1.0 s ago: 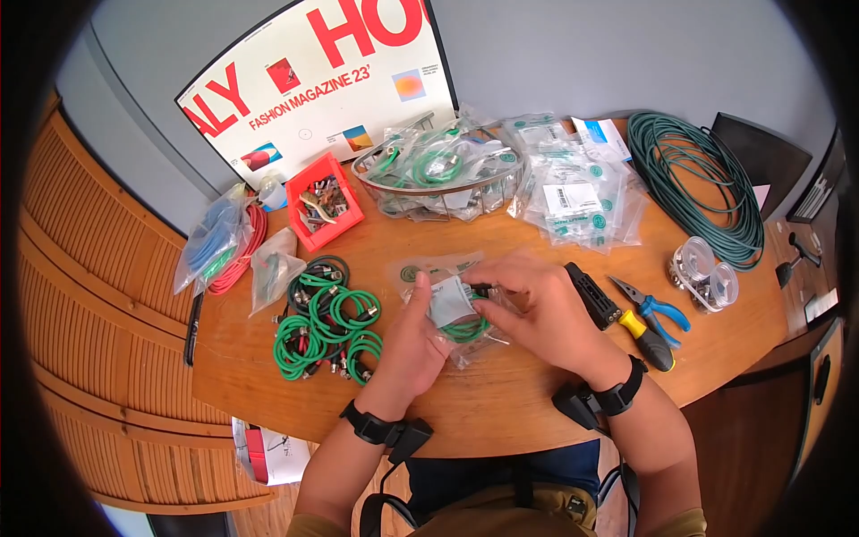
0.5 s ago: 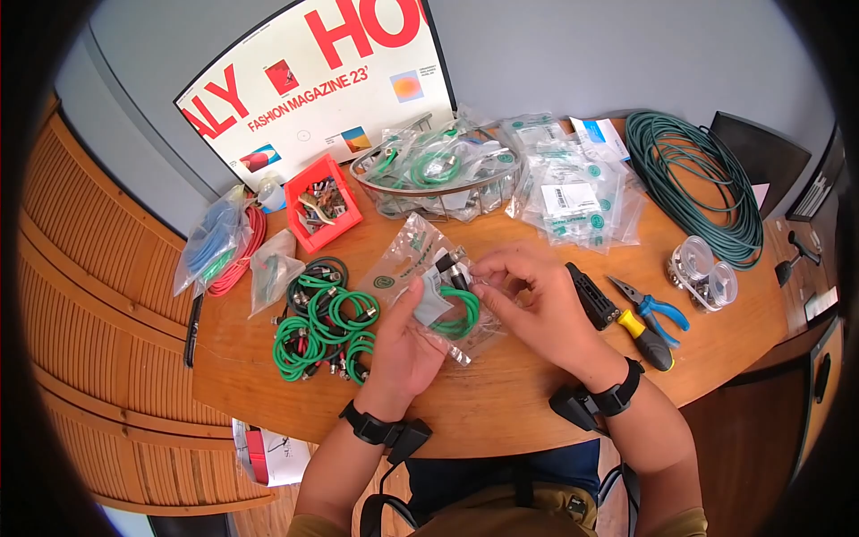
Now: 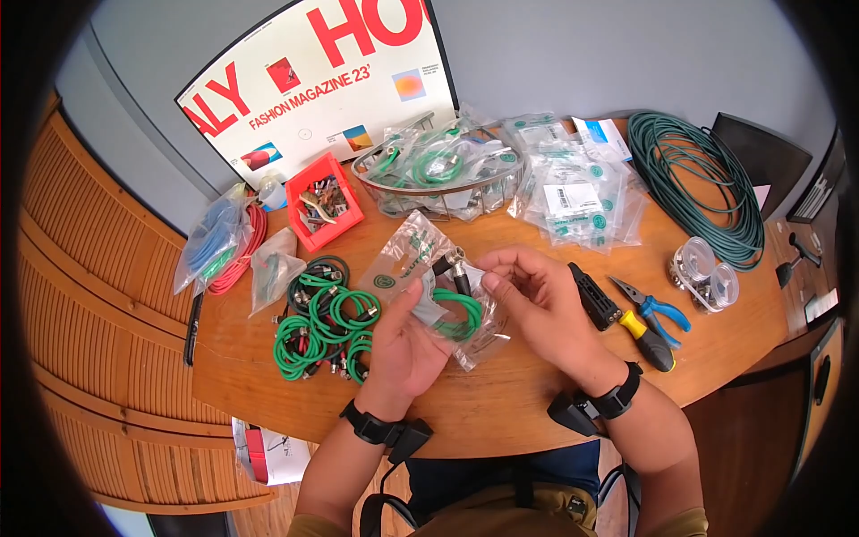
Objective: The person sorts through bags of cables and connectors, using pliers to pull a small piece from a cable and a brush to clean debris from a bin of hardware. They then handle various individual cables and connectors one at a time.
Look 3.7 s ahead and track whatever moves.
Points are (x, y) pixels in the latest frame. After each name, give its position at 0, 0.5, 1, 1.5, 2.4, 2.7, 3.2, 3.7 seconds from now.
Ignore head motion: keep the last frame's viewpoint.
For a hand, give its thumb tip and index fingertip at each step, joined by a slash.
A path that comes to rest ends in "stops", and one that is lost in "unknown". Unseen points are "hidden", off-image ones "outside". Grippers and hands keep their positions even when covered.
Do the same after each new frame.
clear plastic bag with coiled green cable: (440, 290) (436, 287) (448, 296) (456, 299) (450, 288) (452, 303) (449, 294) (433, 294)
left hand: (414, 279)/(442, 259) (446, 293)/(382, 246) (448, 300)/(436, 272) (444, 299)/(448, 284) (422, 285)/(429, 259) (433, 295)/(428, 278) (401, 282)/(409, 261) (373, 284)/(376, 262)
right hand: (485, 283)/(476, 266) (474, 310)/(468, 289) (480, 295)/(485, 292) (481, 289)/(484, 286) (482, 289)/(479, 272) (487, 284)/(482, 272) (482, 285)/(479, 267) (461, 322)/(457, 289)

